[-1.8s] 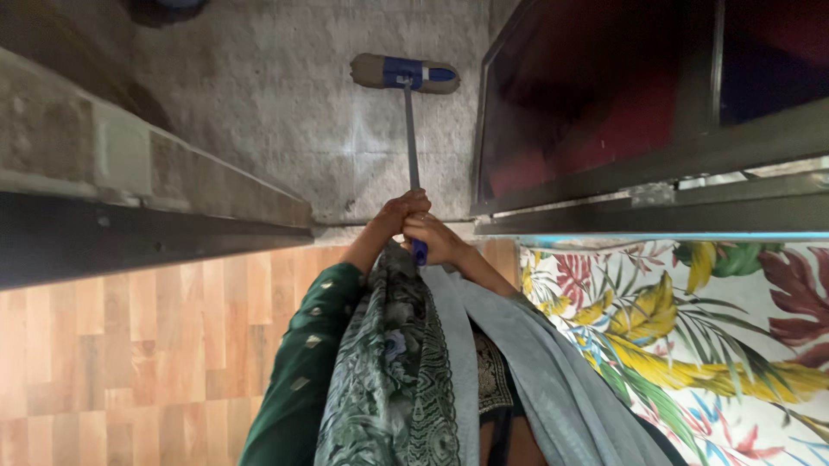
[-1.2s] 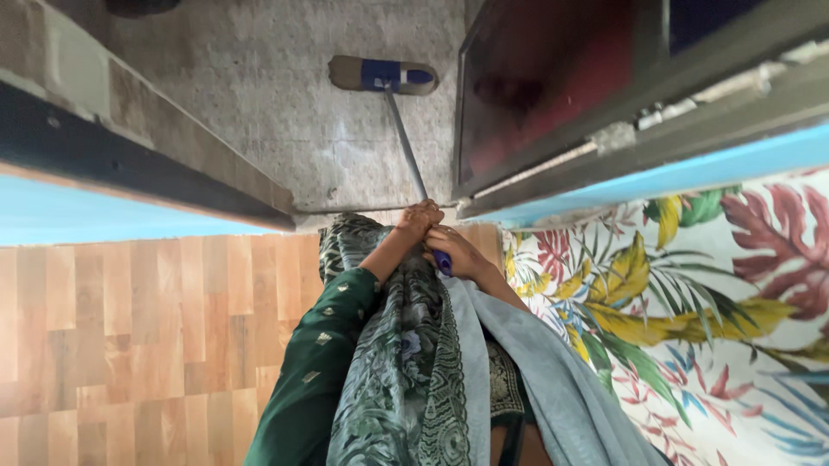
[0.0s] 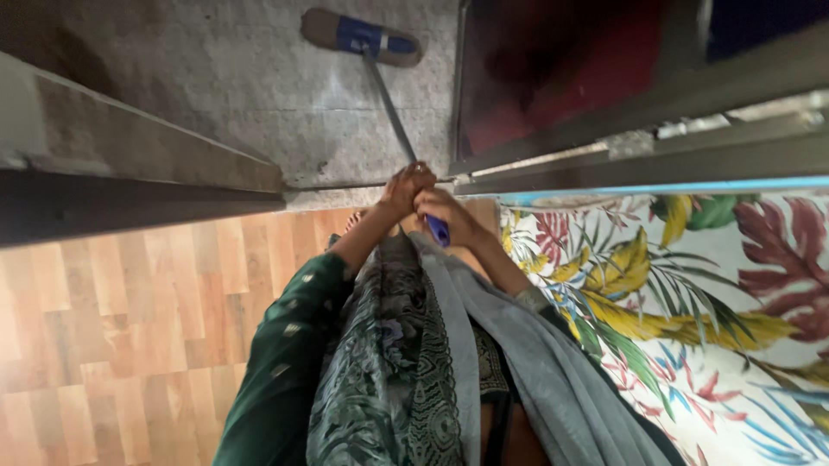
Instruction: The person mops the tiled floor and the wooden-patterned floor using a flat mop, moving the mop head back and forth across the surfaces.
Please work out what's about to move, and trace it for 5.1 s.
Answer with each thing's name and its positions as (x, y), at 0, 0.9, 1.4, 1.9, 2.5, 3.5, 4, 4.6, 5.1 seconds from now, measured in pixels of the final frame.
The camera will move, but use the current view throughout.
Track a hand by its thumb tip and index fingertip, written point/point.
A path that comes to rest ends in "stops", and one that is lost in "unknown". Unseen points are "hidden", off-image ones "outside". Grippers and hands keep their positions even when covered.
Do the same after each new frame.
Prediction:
flat mop with blue head and gray handle: (392, 116) (384, 173) (379, 235) (363, 149) (350, 96) (375, 224) (360, 161) (365, 110) (380, 133)
left hand: (429, 195)/(431, 186) (425, 238)/(428, 228) (437, 312)/(440, 298) (414, 223)/(414, 217) (391, 175)/(391, 166) (419, 299)/(428, 288) (402, 265)/(410, 250) (397, 208)/(408, 196) (413, 221)/(419, 212)
right hand: (415, 222)/(420, 216) (418, 291)/(412, 277) (431, 378)/(425, 360) (407, 264)/(408, 257) (382, 208)/(376, 195) (393, 342)/(395, 328) (377, 266)/(381, 260) (389, 229)/(366, 194) (402, 243)/(389, 213)

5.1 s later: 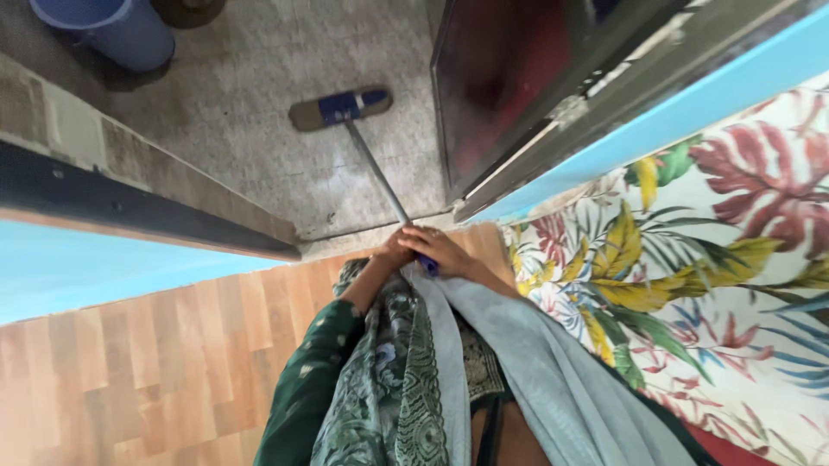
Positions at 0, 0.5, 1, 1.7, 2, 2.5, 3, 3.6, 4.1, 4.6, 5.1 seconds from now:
flat mop with blue head and gray handle: (377, 172) (381, 243) (374, 214) (377, 106) (382, 171) (389, 256) (375, 223) (365, 160) (368, 199) (379, 249) (376, 203)
left hand: (423, 248)/(427, 240) (422, 326)/(419, 298) (424, 303)/(433, 295) (424, 172)/(434, 167) (424, 240)/(431, 223) (428, 332)/(429, 310) (418, 314)/(425, 298) (404, 254)/(409, 236) (409, 282)/(415, 267) (411, 322)/(417, 310) (411, 272)/(422, 257)
right hand: (418, 266)/(400, 239) (406, 335)/(389, 303) (404, 309)/(399, 300) (411, 166)/(402, 144) (412, 240)/(395, 225) (411, 343)/(399, 323) (396, 311)/(388, 304) (385, 251)/(371, 234) (394, 284)/(378, 266) (388, 329)/(379, 320) (388, 272)/(383, 258)

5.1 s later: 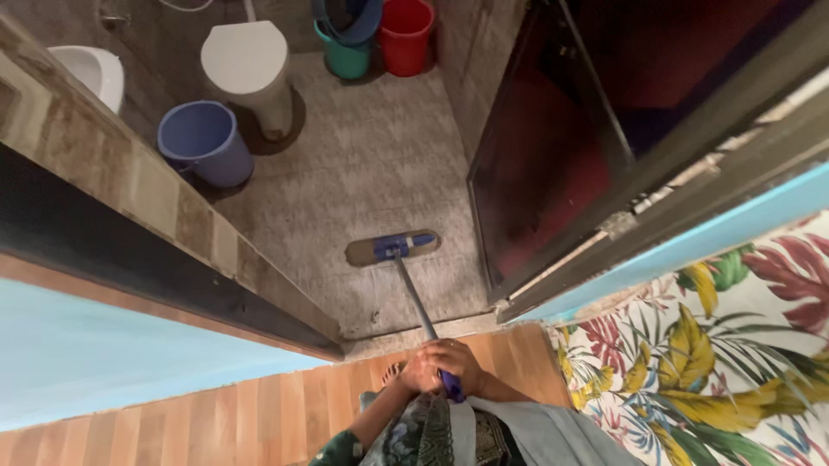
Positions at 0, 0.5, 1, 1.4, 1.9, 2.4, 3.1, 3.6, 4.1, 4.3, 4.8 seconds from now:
flat mop with blue head and gray handle: (417, 303) (405, 252) (412, 293) (425, 324) (417, 289) (411, 259) (415, 316) (413, 310) (381, 243) (383, 241) (392, 297)
left hand: (449, 372)/(460, 356) (443, 334)/(450, 315) (448, 375)/(455, 358) (458, 401)/(464, 381) (460, 373)/(468, 358) (450, 346)/(458, 325) (464, 388)/(471, 370) (457, 373)/(459, 355) (424, 322)/(429, 297) (430, 328)/(435, 295) (452, 375)/(447, 341)
right hand: (431, 373)/(425, 358) (424, 330)/(412, 311) (441, 375)/(424, 359) (448, 401)/(437, 386) (443, 365)/(435, 349) (440, 348)/(427, 329) (457, 400)/(445, 375) (438, 391)/(434, 381) (408, 320)/(396, 301) (412, 321)/(397, 300) (431, 378)/(418, 353)

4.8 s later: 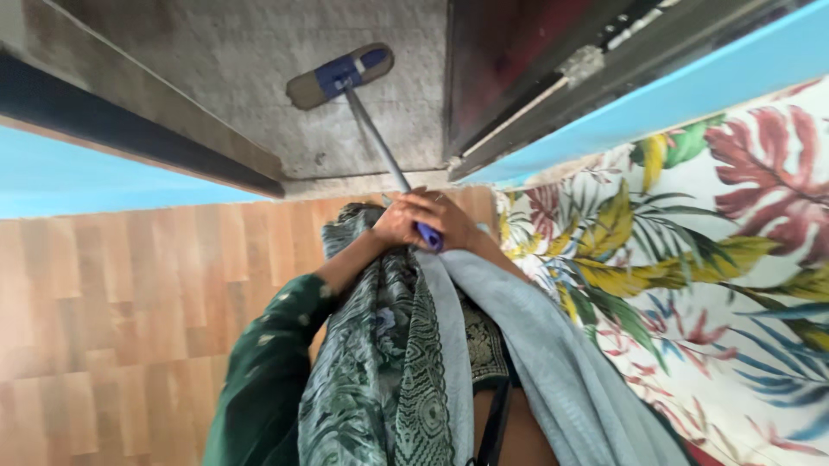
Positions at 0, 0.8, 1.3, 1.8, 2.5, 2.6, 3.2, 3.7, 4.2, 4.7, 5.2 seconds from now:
flat mop with blue head and gray handle: (377, 142) (376, 158) (352, 82) (349, 108) (381, 185) (383, 171) (376, 107) (368, 129) (361, 170) (358, 134) (357, 118)
left hand: (430, 240)/(432, 204) (432, 272)/(434, 252) (374, 156)/(376, 145) (405, 186)/(400, 168) (421, 294)/(428, 280) (425, 277)/(430, 268) (404, 195)/(406, 185) (414, 202)/(414, 190) (369, 262)/(368, 248) (388, 207)/(397, 197) (399, 204)/(403, 184)
right hand: (410, 239)/(399, 211) (416, 297)/(412, 288) (359, 178)/(356, 175) (382, 203)/(376, 199) (395, 309)/(384, 309) (397, 294)/(389, 291) (388, 205)/(374, 197) (380, 210)/(370, 192) (359, 269)/(355, 254) (356, 211)/(355, 202) (360, 193)/(361, 190)

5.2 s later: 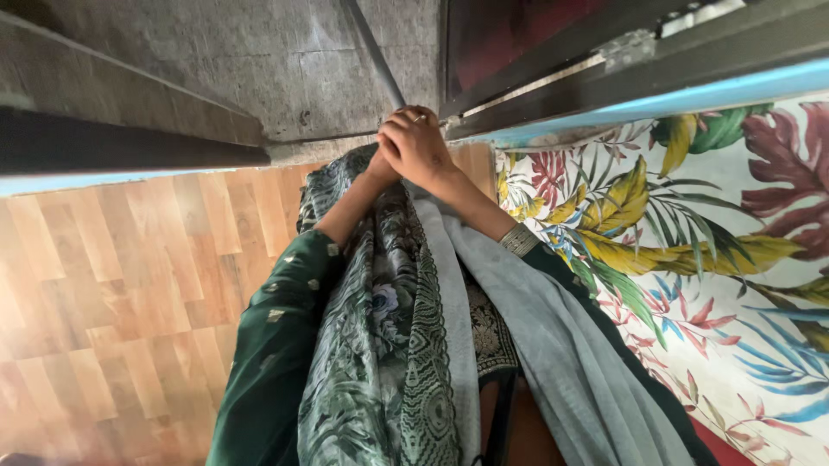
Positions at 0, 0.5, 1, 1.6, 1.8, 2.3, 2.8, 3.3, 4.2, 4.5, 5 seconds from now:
flat mop with blue head and gray handle: (372, 47) (360, 118) (358, 88) (359, 5) (349, 0) (358, 122) (341, 117) (328, 29) (349, 84) (350, 125) (338, 160)
left hand: (416, 153)/(421, 130) (391, 234)/(397, 212) (380, 198)/(384, 190) (395, 99)/(388, 74) (397, 106)/(392, 78) (425, 222)/(421, 194) (410, 236)/(408, 215) (390, 149)/(386, 129) (411, 218)/(399, 199) (385, 239)/(373, 229) (360, 250)/(340, 232)
right hand: (380, 136)/(382, 132) (358, 246)/(353, 225) (360, 200)/(356, 188) (357, 73)/(361, 55) (352, 81)/(360, 69) (380, 229)/(388, 207) (357, 261)/(352, 250) (334, 137)/(333, 101) (377, 139)/(376, 140) (363, 184)/(359, 193) (329, 217)/(330, 225)

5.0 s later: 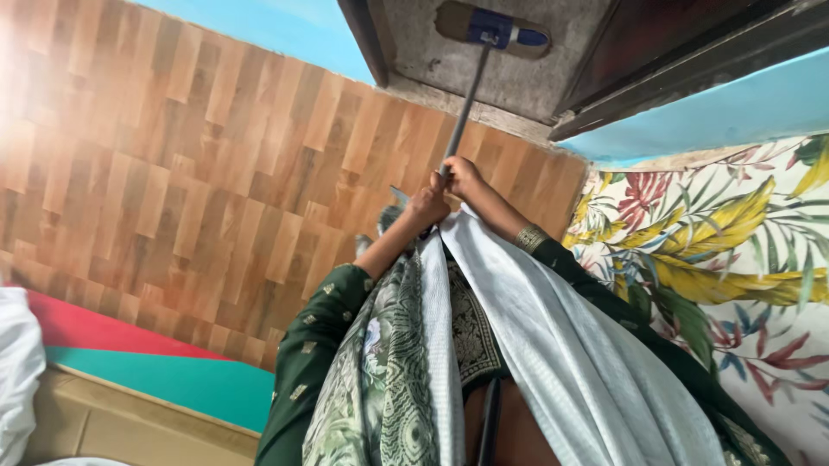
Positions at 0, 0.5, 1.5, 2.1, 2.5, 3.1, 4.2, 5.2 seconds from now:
flat mop with blue head and gray handle: (468, 104) (459, 129) (507, 48) (500, 66) (472, 125) (502, 92) (506, 77) (511, 77)
left hand: (446, 200)/(436, 175) (428, 217)/(423, 194) (489, 144)/(477, 127) (477, 164)/(467, 156) (425, 201)/(425, 205) (476, 189)/(470, 186) (481, 172)/(480, 178) (500, 179)/(500, 183)
right hand: (433, 155)/(431, 163) (434, 174)/(433, 179) (487, 92)/(482, 99) (476, 114)/(475, 117) (441, 162)/(439, 171) (475, 143)/(469, 148) (476, 132)/(472, 138) (497, 147)/(488, 156)

